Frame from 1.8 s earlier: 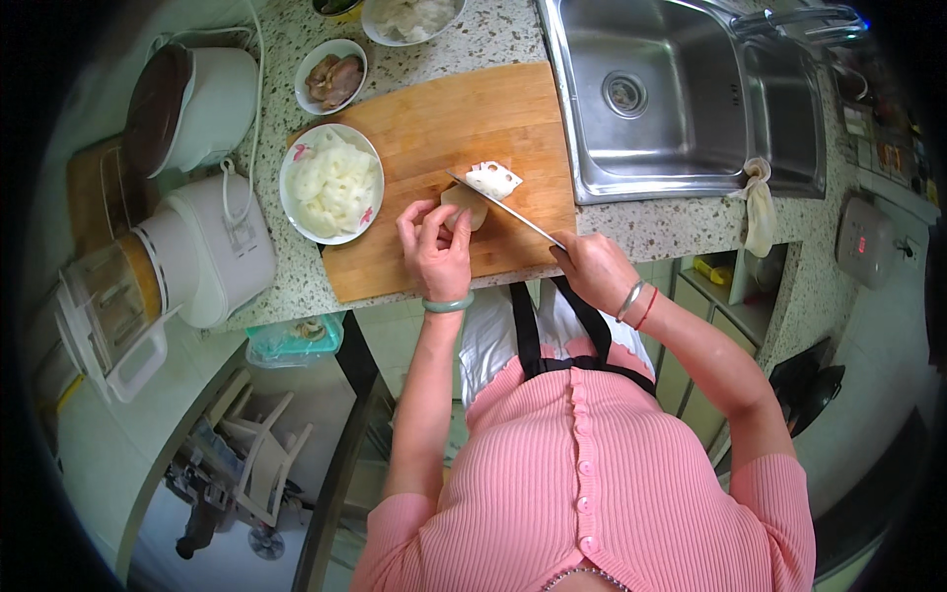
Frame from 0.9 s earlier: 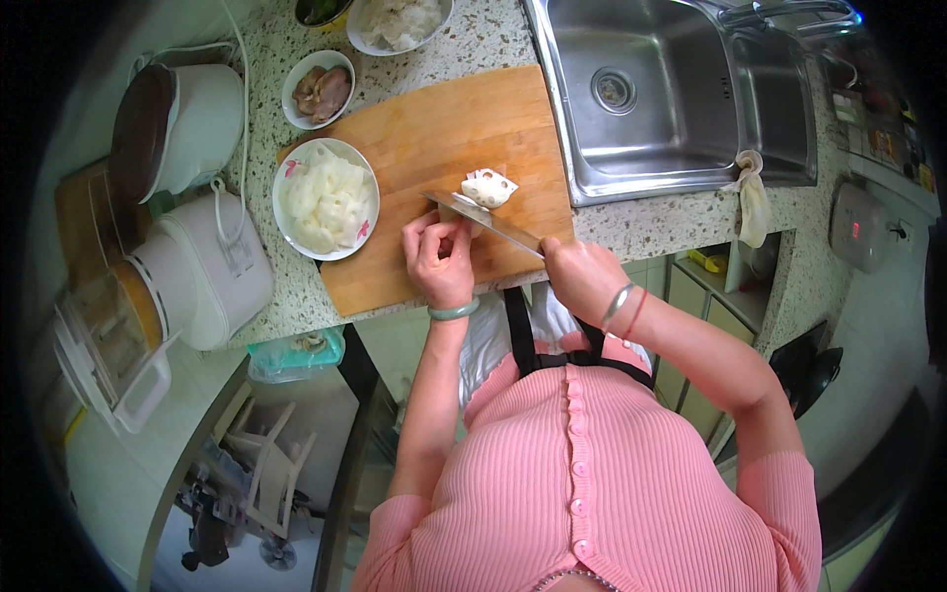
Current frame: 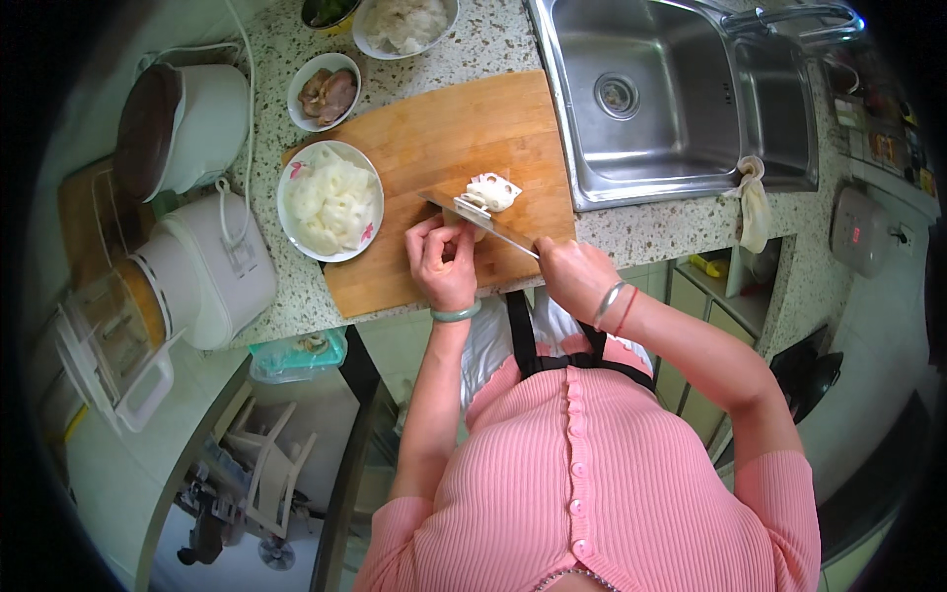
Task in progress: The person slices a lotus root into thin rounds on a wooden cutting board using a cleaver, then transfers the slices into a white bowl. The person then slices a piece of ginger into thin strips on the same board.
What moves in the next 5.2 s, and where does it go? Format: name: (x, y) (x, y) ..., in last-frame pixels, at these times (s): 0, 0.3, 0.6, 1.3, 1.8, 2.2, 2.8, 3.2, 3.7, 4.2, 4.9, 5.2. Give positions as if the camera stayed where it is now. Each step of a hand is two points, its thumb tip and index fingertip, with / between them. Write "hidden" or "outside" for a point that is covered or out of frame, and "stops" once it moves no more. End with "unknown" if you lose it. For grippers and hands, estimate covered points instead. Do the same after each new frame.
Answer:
steel cleaver with black handle: (482, 222) (484, 209) (496, 235) (485, 211) (498, 243) (489, 239) (479, 216) (498, 206) (500, 239) (511, 213) (520, 216) (513, 233)
left hand: (472, 226)/(460, 230) (472, 224)/(459, 229) (468, 229)/(458, 233) (470, 228)/(458, 231) (462, 233)/(455, 236) (459, 234)/(453, 238) (472, 235)/(450, 232) (486, 240)/(454, 227) (466, 236)/(457, 233) (479, 233)/(460, 224) stops
right hand: (554, 266)/(552, 258) (542, 249)/(539, 240) (564, 276)/(567, 271) (540, 251)/(545, 245) (563, 294)/(567, 276) (560, 281)/(561, 276) (540, 258)/(541, 250) (549, 247)/(558, 246) (564, 271)/(562, 256) (559, 260)/(559, 252) (566, 273)/(563, 258) (570, 276)/(566, 262)

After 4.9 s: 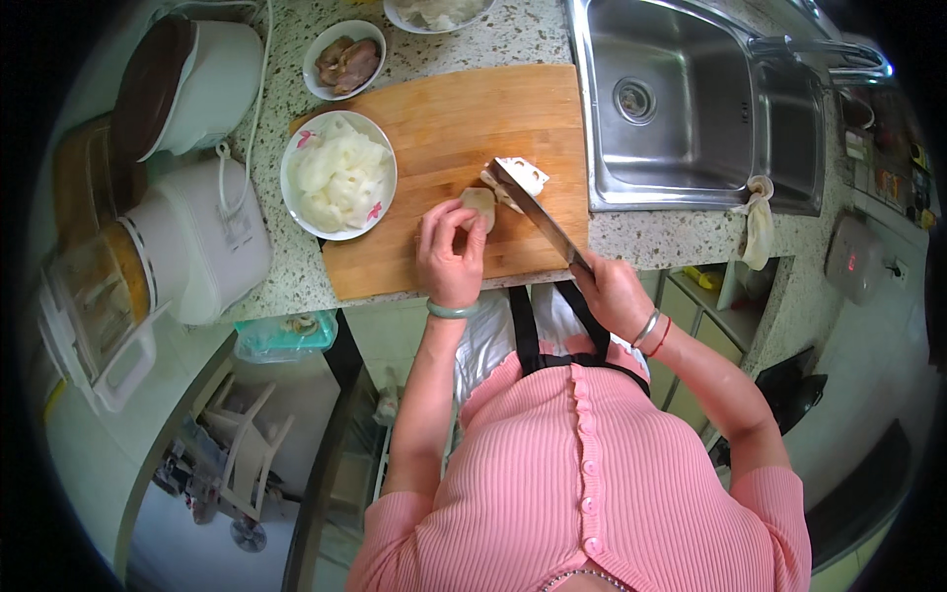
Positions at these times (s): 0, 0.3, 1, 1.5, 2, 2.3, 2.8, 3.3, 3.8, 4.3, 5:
steel cleaver with black handle: (533, 210) (524, 228) (513, 231) (505, 208) (502, 228) (501, 211) (501, 228) (500, 208) (508, 236) (495, 209) (500, 225)
right hand: (575, 272)/(573, 257) (578, 275)/(575, 261) (574, 313)/(583, 278) (560, 260)/(557, 245) (568, 289)/(570, 270) (553, 259)/(552, 245) (566, 280)/(567, 272) (552, 255)/(555, 251) (573, 283)/(572, 272) (549, 253)/(546, 242) (558, 270)/(559, 265)

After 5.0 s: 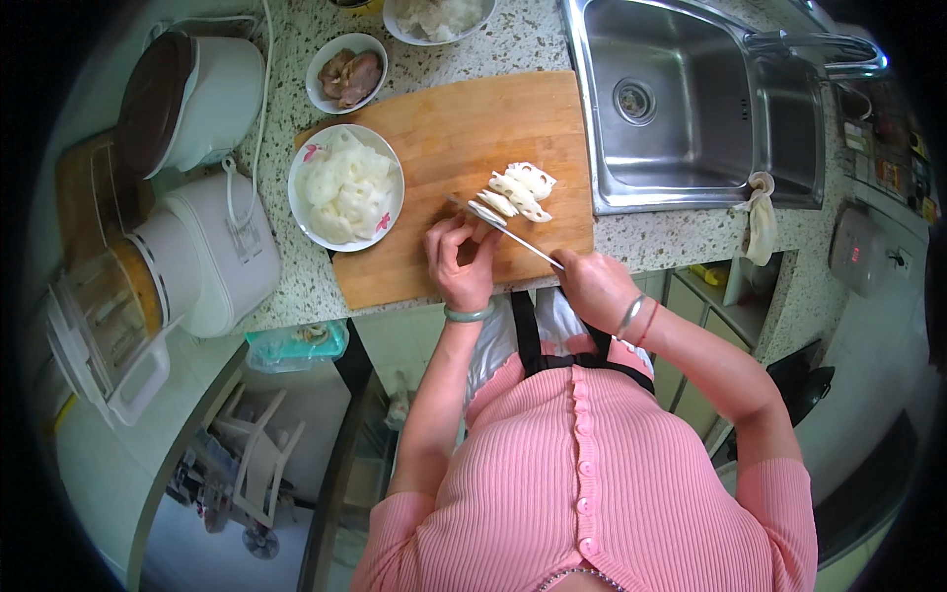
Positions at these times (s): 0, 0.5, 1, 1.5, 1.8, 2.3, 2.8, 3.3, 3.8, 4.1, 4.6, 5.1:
steel cleaver with black handle: (506, 231) (516, 202) (536, 220) (579, 200) (542, 205) (418, 179) (437, 202) (457, 198) (539, 202) (539, 212) (532, 230) (529, 240)
lotus root chunk: (479, 225) (466, 230) (448, 242) (448, 242) (448, 242) (448, 242) (448, 242) (448, 242) (466, 232) (497, 231) (491, 233) (488, 227)
bunch of lotus root slices: (519, 191) (519, 191) (519, 191) (523, 186) (494, 182) (343, 177) (346, 175) (346, 175) hidden hidden hidden hidden
left hand: (495, 233)/(473, 226) (459, 246)/(443, 232) (445, 213)/(443, 206) (531, 210)/(489, 169) (501, 204)/(458, 167) (365, 216)/(320, 190) (358, 217)/(334, 194) (383, 219)/(372, 188) (486, 242)/(453, 219) (508, 236)/(487, 213) (492, 248)/(484, 232) (499, 233)/(487, 232)
right hand: (564, 274)/(565, 268) (563, 254)/(568, 251) (614, 248)/(604, 214) (601, 250)/(616, 273) (567, 256)/(581, 275) (471, 232)/(479, 229) (493, 248)/(501, 247) (514, 255)/(529, 268) (582, 258)/(588, 269) (587, 267)/(591, 267) (587, 282)/(589, 278) (596, 286)/(587, 261)

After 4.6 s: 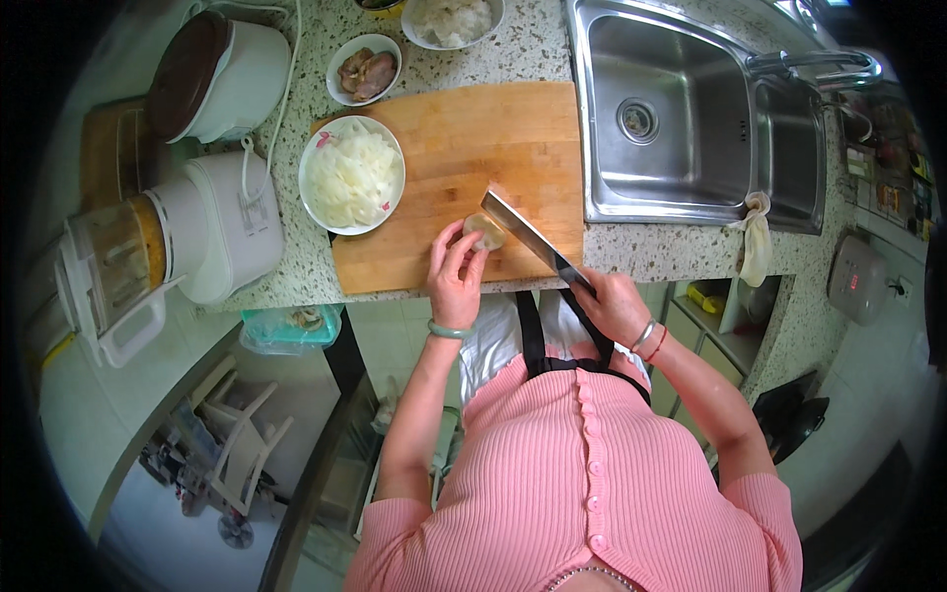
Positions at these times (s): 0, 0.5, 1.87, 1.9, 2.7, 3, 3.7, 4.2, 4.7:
steel cleaver with black handle: (525, 234) (521, 242) (513, 244) (513, 244) (517, 247) (499, 231) (520, 248) (500, 232) (495, 225)
right hand: (575, 287)/(578, 285) (584, 291)/(576, 266) (573, 297)/(576, 286) (570, 294)/(573, 284) (570, 292)/(571, 283) (560, 279)/(560, 271) (569, 292)/(574, 285) (565, 283)/(566, 280) (553, 276)/(553, 276)

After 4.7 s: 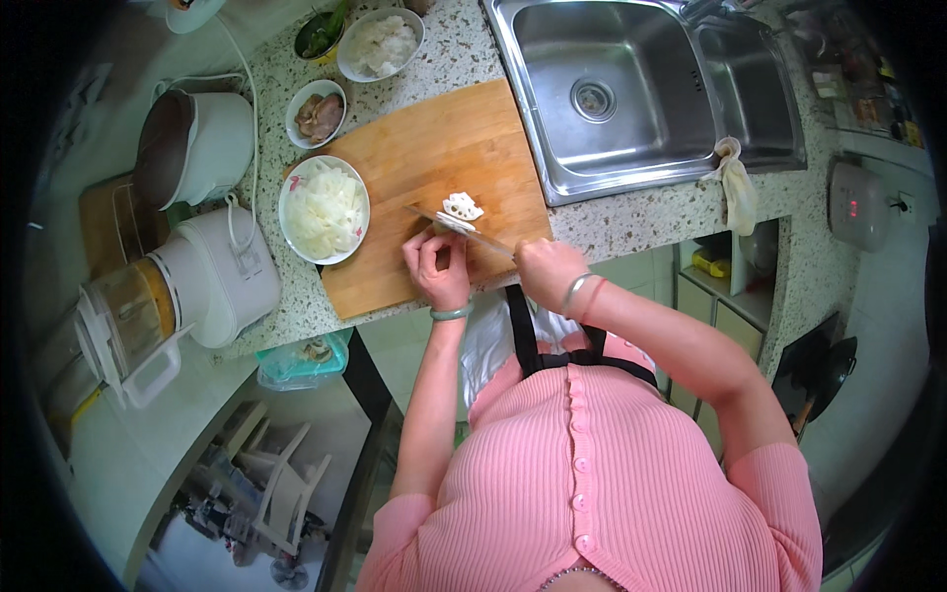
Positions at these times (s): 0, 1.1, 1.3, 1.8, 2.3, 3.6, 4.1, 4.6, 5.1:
steel cleaver with black handle: (463, 229) (481, 222) (486, 232) (489, 236) (482, 250) (473, 245) (473, 229) (474, 247) (470, 230)
left hand: (456, 238)/(448, 239) (446, 237)/(431, 220) (440, 232)/(422, 221) (446, 235)/(438, 235) stops
right hand: (529, 266)/(530, 266) (532, 257)/(546, 261) (533, 266)/(543, 267) (538, 271)/(543, 268) (544, 295)/(543, 277) (535, 283)/(541, 277) (531, 262)/(534, 255) (539, 285)/(543, 278) (522, 260)/(524, 252)

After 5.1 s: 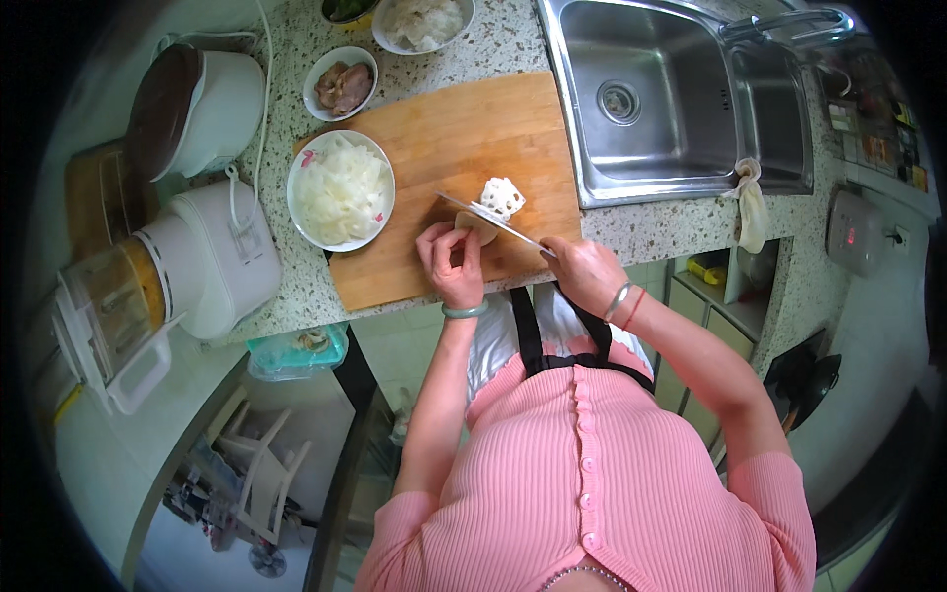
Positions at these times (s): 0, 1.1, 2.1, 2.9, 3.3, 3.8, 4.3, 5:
steel cleaver with black handle: (496, 223) (490, 224) (484, 233) (499, 219) (494, 225) (501, 233) (499, 249) (494, 223)
left hand: (472, 231)/(464, 232) (477, 233)/(464, 236) (471, 236)/(464, 241) (469, 236)/(449, 233) (486, 244)/(482, 239) stops
right hand: (549, 260)/(550, 251) (550, 256)/(551, 250) (550, 277)/(550, 272) (550, 258)/(556, 257) (546, 261)/(550, 257) (560, 268)/(559, 257) (565, 297)/(567, 285) (552, 267)/(551, 254)

